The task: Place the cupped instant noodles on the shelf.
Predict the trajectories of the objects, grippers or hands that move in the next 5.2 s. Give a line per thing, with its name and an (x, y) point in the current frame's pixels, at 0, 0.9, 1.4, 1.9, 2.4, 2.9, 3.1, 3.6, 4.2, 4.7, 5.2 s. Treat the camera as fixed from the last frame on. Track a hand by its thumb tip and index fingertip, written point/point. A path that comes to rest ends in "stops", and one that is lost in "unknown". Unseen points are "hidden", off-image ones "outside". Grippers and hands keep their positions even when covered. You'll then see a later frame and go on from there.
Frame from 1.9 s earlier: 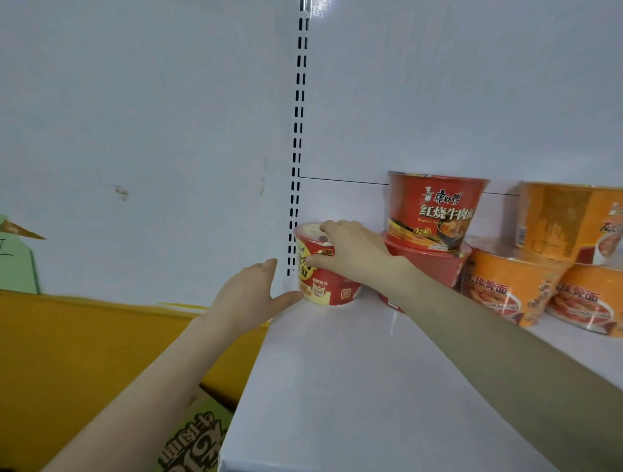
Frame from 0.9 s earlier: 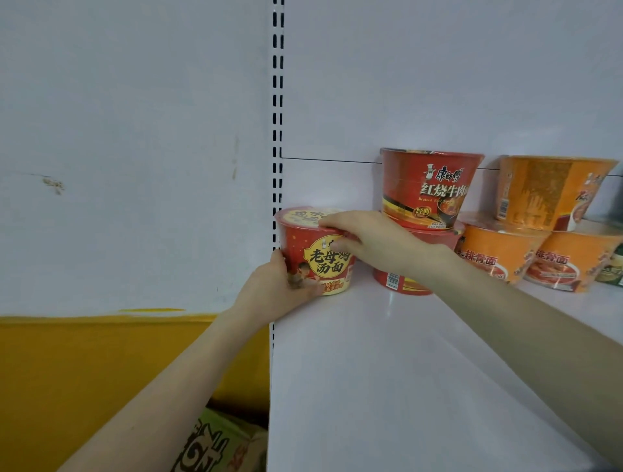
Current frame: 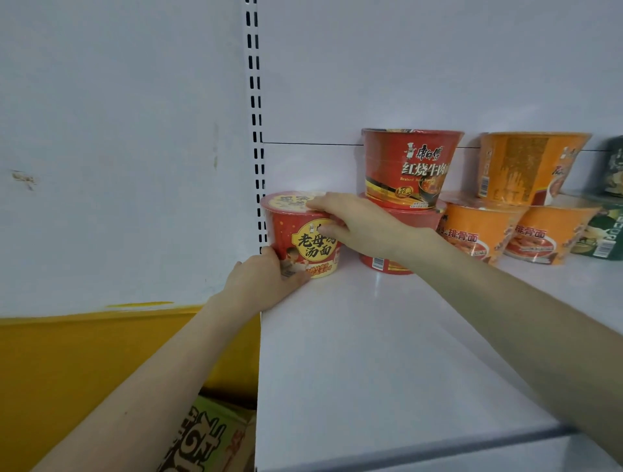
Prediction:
red beef noodle cup: (409, 169) (409, 169) (432, 133) (442, 133) (441, 137) (431, 145) (422, 150) (414, 169) (410, 169) stops
red beef noodle cup: (399, 243) (399, 243) (418, 233) (418, 241) (413, 236) (415, 234) (415, 236) (407, 234) stops
left hand: (308, 268)/(275, 258) (412, 244)/(390, 234) (403, 262)/(409, 231) (395, 220)/(396, 211) (398, 211)/(406, 206) (412, 206)/(414, 202) (406, 221)/(408, 209) (438, 299)/(401, 292) (433, 305)/(400, 300) (433, 305)/(399, 298) (494, 306)/(441, 301)
right hand: (316, 224)/(304, 198) (435, 156)/(451, 113) (466, 107)/(469, 94) (478, 105)/(480, 90) (478, 107)/(481, 92) (464, 116)/(467, 100) (449, 121)/(454, 105) (432, 140)/(438, 122) (446, 132)/(437, 125) (449, 136)/(439, 129) (506, 151)/(489, 149)

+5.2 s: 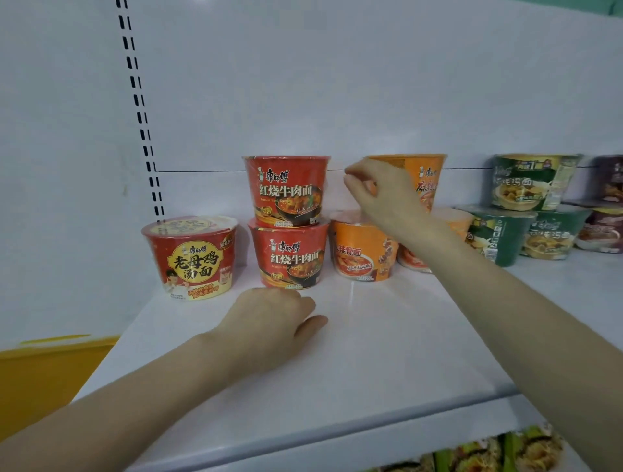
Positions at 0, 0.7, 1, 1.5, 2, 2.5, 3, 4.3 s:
orange noodle cup: (416, 182) (416, 182) (419, 186) (426, 178) (426, 174) (425, 178) (423, 170) (400, 172)
orange noodle cup: (363, 248) (363, 248) (364, 249) (379, 250) (387, 244) (396, 243) (412, 240) (412, 240)
left hand: (327, 315)/(304, 314) (398, 249)/(378, 257) (373, 228)/(374, 219) (389, 226)/(385, 208) (396, 225)/(392, 209) (388, 229)/(383, 217) (439, 183)/(387, 158) (416, 177)/(374, 158)
right hand: (348, 172)/(342, 171) (442, 158)/(447, 131) (427, 167)/(422, 148) (435, 158)/(431, 146) (438, 152)/(433, 142) (436, 156)/(433, 144) (436, 146)/(433, 132) (450, 232)/(432, 216)

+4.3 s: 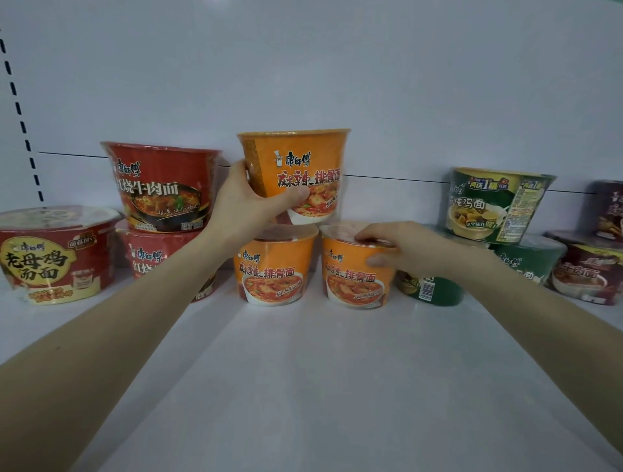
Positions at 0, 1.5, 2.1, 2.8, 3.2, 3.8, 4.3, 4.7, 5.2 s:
orange noodle cup: (294, 176) (305, 171) (321, 176) (324, 195) (325, 195) (352, 198) stops
orange noodle cup: (358, 267) (502, 262) stops
green noodle cup: (496, 205) (496, 205) (496, 205) (496, 205) (496, 205) (496, 205) (496, 205) (496, 205) (511, 207)
left hand: (304, 184)/(269, 157) (311, 178)/(277, 149) (318, 186)/(296, 169) (339, 358)/(342, 322) (341, 358)/(344, 321) (350, 361)/(332, 339) (506, 406)/(462, 355) (589, 367)/(523, 331) (463, 259)/(449, 250)
right hand: (363, 256)/(349, 234) (360, 142)/(371, 113) (352, 140)/(358, 126) (350, 168)/(353, 153) (350, 174)/(353, 159) (363, 164)/(379, 142) (492, 198)/(479, 204) (605, 191)/(587, 189) (521, 195)/(522, 160)

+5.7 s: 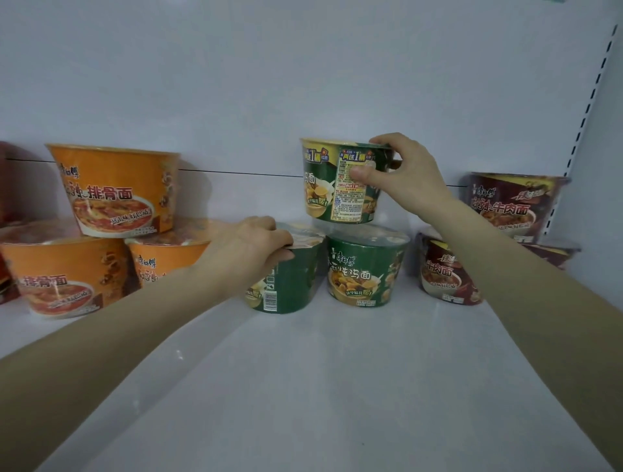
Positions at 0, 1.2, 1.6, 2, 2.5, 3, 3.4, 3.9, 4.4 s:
green noodle cup: (344, 181) (336, 173) (335, 175) (336, 174) (338, 176) (341, 170) (320, 168) (306, 173) (304, 169)
left hand: (291, 251)/(280, 247) (285, 259)/(282, 232) (272, 251)/(286, 231) (298, 251)/(297, 233) (282, 248)/(297, 231) (296, 234)/(286, 214) (330, 183)/(304, 156) (314, 181)/(286, 160) (311, 177)/(284, 157)
right hand: (352, 162)/(368, 134) (344, 156)/(359, 136) (343, 158)/(359, 139) (346, 159)/(361, 138) (347, 159)/(363, 138) (351, 155)/(366, 135) (348, 150)/(353, 127) (357, 249)/(362, 227) (368, 254)/(370, 244)

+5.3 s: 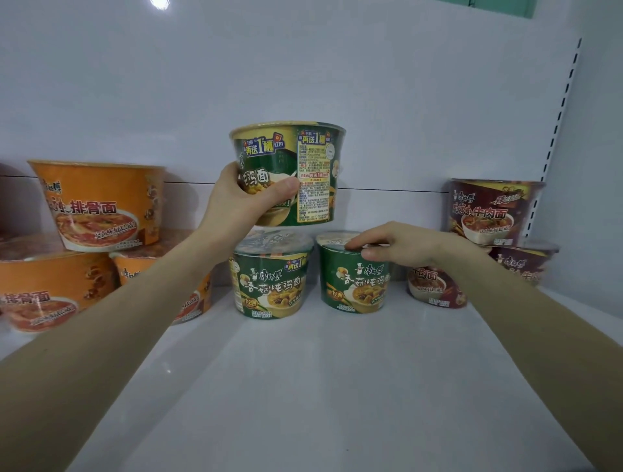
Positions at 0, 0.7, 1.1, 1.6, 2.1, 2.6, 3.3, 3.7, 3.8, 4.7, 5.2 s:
green noodle cup: (288, 174) (288, 173) (290, 173) (294, 178) (306, 171) (318, 182) (310, 209) (310, 209) (310, 209) hidden hidden
left hand: (296, 181)/(270, 162) (303, 180)/(269, 165) (298, 182)/(270, 165) (316, 190)/(268, 160) (310, 196)/(268, 160) (318, 212)/(276, 167) (336, 371)/(330, 337) (333, 368)/(331, 336) (331, 367)/(330, 335) (448, 358)/(422, 334) (551, 352)/(508, 325)
right hand: (359, 253)/(342, 247) (351, 248)/(336, 245) (350, 249)/(335, 245) (357, 120)/(358, 117) (342, 136)/(344, 141) (340, 152)/(349, 145) (328, 186)/(333, 171) (329, 186)/(337, 167) (329, 185)/(344, 166) (423, 214)/(420, 215) (559, 223)/(554, 221)

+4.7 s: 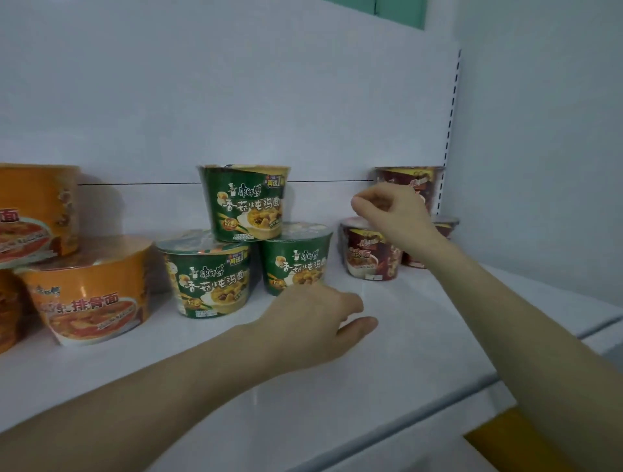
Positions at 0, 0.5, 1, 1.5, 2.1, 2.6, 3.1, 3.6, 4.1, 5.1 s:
maroon noodle cup: (411, 190) (411, 190) (411, 190) (414, 194) (424, 175) (425, 178) (423, 184) (419, 183) (419, 184) (425, 179)
maroon noodle cup: (372, 252) (372, 252) (372, 252) (373, 253) (367, 255) (369, 254) (390, 253) (391, 252) (388, 249) (401, 245)
left hand: (384, 315)/(363, 302) (458, 297)/(428, 284) (435, 246)/(407, 254) (413, 230)/(400, 210) (402, 225)/(391, 222) (387, 240)/(377, 226) (409, 241)/(387, 233) (410, 239)/(393, 224) (383, 239)/(384, 222) (436, 192)/(381, 174)
right hand: (354, 198)/(352, 200) (457, 198)/(454, 197) (432, 172)/(440, 149) (414, 183)/(421, 165) (425, 165)/(433, 148) (426, 168)/(434, 152) (424, 174)/(432, 158) (421, 173)/(428, 157) (421, 174)/(429, 157) (439, 168)/(445, 152)

